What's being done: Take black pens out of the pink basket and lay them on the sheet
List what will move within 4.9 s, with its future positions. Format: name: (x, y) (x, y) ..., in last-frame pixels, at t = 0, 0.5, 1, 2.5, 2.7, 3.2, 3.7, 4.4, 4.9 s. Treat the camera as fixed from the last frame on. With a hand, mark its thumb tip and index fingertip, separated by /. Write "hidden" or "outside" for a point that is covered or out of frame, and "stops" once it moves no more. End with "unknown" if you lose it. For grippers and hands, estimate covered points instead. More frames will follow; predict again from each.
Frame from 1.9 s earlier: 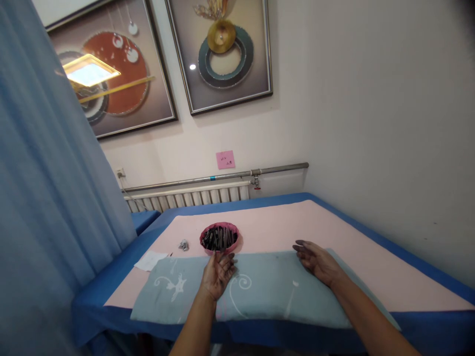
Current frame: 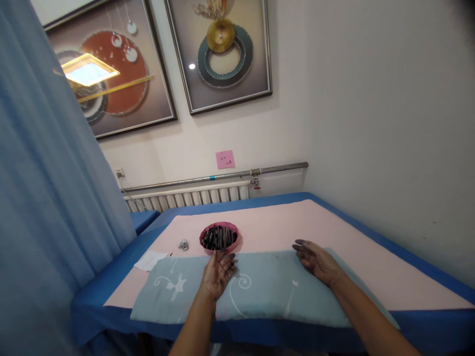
right hand: (299, 242)/(298, 239) (299, 242)/(298, 240) (300, 242)/(298, 240) (300, 243)/(297, 240) (300, 243)/(297, 241) (299, 243)/(297, 241) (299, 242)/(297, 240) (297, 243)/(296, 243) (288, 258)/(284, 258)

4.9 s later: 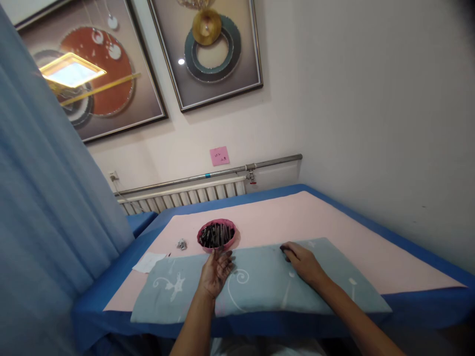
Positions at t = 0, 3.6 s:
left hand: (217, 248)/(223, 247) (350, 263)/(369, 260)
right hand: (285, 251)/(281, 251) (255, 234)/(257, 233)

